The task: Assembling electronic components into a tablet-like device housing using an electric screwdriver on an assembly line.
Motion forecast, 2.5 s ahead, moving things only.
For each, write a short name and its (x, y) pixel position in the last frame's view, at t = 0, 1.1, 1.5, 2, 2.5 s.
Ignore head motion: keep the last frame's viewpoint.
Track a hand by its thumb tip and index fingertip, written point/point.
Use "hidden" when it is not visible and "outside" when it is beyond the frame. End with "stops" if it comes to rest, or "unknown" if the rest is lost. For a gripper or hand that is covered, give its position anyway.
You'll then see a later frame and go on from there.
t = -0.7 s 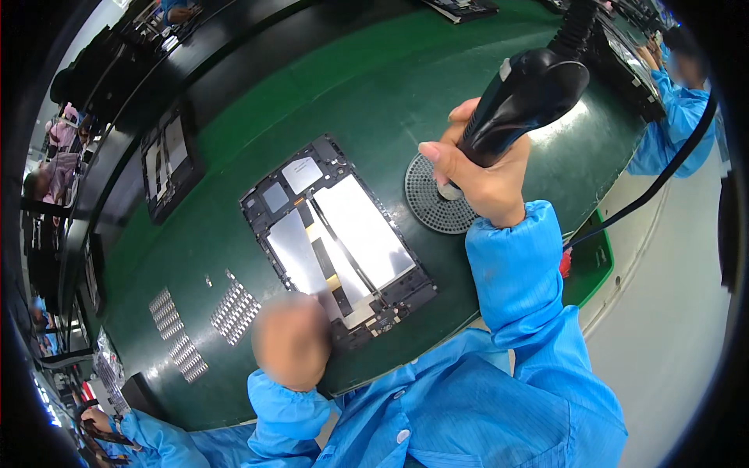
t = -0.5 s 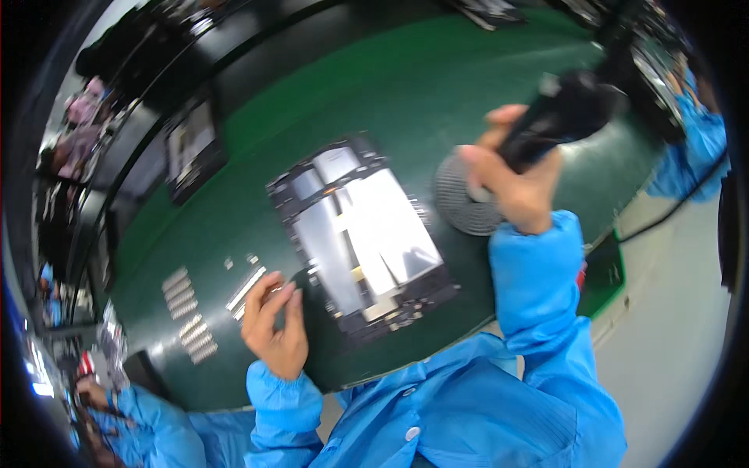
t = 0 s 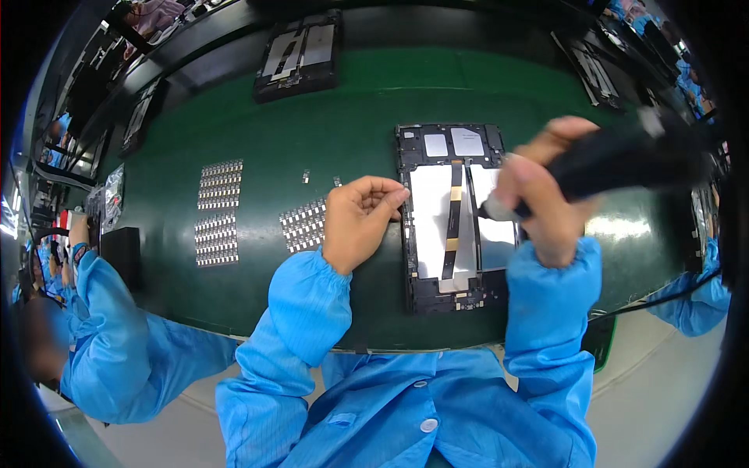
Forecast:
black electric screwdriver: (609, 161) (501, 99) (482, 99) (470, 99) (540, 131)
small metal bracket: (407, 192) (422, 179) hidden hidden hidden
left hand: (403, 194)/(400, 189) (413, 187)/(407, 184) (415, 187)/(410, 186) (412, 187)/(409, 187) (371, 171)/(365, 168)
right hand: (512, 162)/(546, 121) (401, 134)/(426, 92) (393, 132)/(416, 95) (381, 146)/(399, 111) (448, 138)/(488, 85)

